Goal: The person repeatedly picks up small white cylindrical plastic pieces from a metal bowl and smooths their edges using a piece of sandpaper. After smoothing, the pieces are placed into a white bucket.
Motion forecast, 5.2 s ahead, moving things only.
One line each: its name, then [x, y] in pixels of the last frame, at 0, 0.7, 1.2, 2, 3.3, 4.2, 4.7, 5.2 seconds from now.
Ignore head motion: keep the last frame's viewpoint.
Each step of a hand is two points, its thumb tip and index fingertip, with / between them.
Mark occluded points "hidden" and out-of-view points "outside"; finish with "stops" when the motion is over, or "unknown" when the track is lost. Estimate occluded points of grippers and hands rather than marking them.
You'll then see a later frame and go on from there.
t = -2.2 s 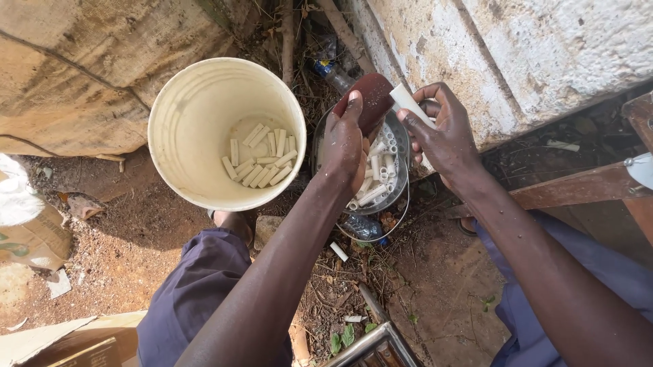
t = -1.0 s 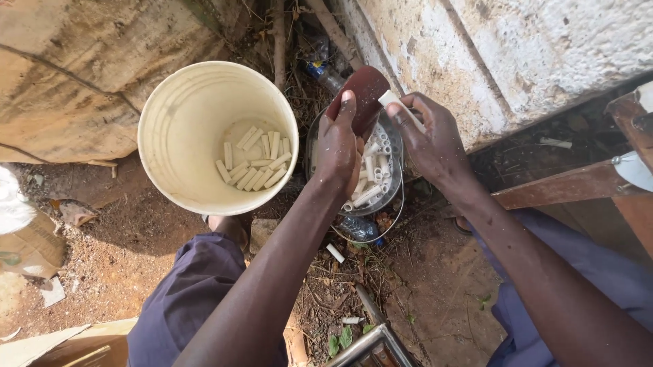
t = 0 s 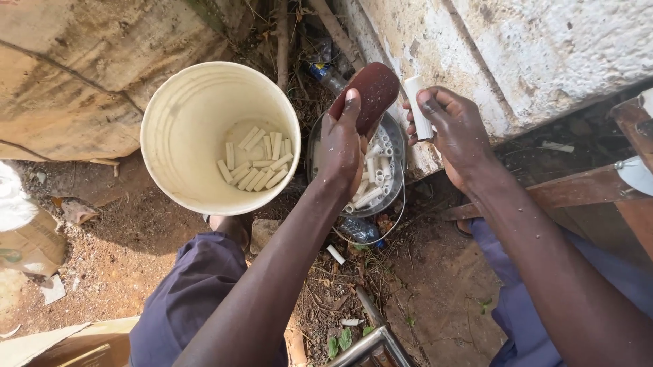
dark red sandpaper: [371, 92] [369, 95] [378, 98] [377, 107] [373, 101] [376, 107] [380, 100] [374, 101]
small white plastic tube: [418, 107] [415, 104] [410, 104] [419, 95] [412, 103] [403, 107] [411, 103] [406, 111]
left hand: [353, 93]/[353, 91] [356, 97]/[350, 97] [362, 98]/[361, 99] [360, 106]/[360, 107] [345, 110]/[357, 104] [355, 103]/[359, 109] [366, 94]/[367, 103] [370, 103]/[371, 101]
right hand: [426, 90]/[417, 102] [418, 91]/[409, 102] [397, 105]/[402, 101] [405, 97]/[412, 91] [396, 105]/[400, 113] [398, 113]/[400, 105] [409, 102]/[403, 114] [400, 115]/[403, 111]

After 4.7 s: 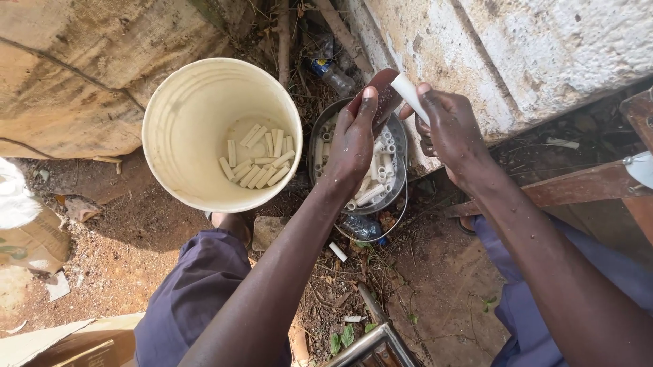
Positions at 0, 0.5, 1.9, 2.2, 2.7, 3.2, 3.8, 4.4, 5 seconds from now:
dark red sandpaper: [381, 96] [375, 97] [382, 92] [384, 84] [366, 91] [369, 95] [363, 94] [371, 85] [370, 88]
small white plastic tube: [412, 99] [408, 107] [404, 118] [415, 102] [411, 103] [401, 110] [414, 104] [395, 104] [379, 131]
left hand: [367, 90]/[368, 99] [370, 99]/[371, 97] [375, 94]/[370, 102] [358, 99]/[353, 105] [343, 92]/[346, 95] [341, 94]/[349, 95] [334, 89]/[342, 93] [348, 81]/[354, 83] [342, 80]/[350, 86]
right hand: [410, 98]/[404, 110] [401, 111]/[404, 107] [400, 118]/[406, 112] [410, 101]/[419, 95] [420, 88]/[408, 101] [394, 117]/[400, 111] [398, 106]/[411, 103] [402, 102]/[390, 122] [372, 132]/[381, 155]

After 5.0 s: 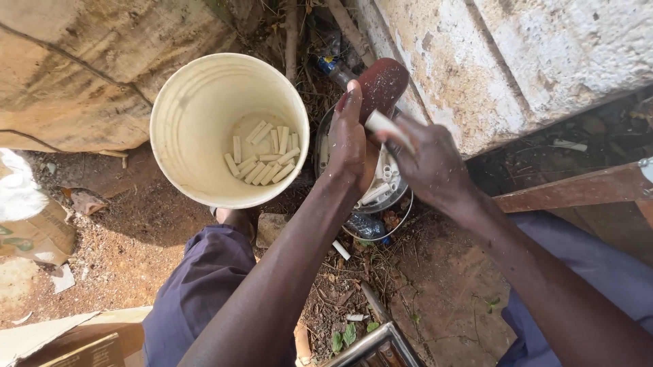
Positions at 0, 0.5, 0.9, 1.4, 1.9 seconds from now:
dark red sandpaper: [381, 87] [378, 90] [375, 86] [388, 96] [364, 91]
small white plastic tube: [389, 131] [400, 119] [411, 102] [405, 122] [405, 132]
left hand: [353, 78]/[359, 84] [353, 86]/[357, 91] [348, 81]/[352, 86] [370, 98]/[367, 101] [369, 98]/[372, 97]
right hand: [382, 131]/[390, 154] [392, 118]/[401, 116] [422, 82]/[411, 112] [400, 129]/[398, 115] [396, 138]/[394, 124]

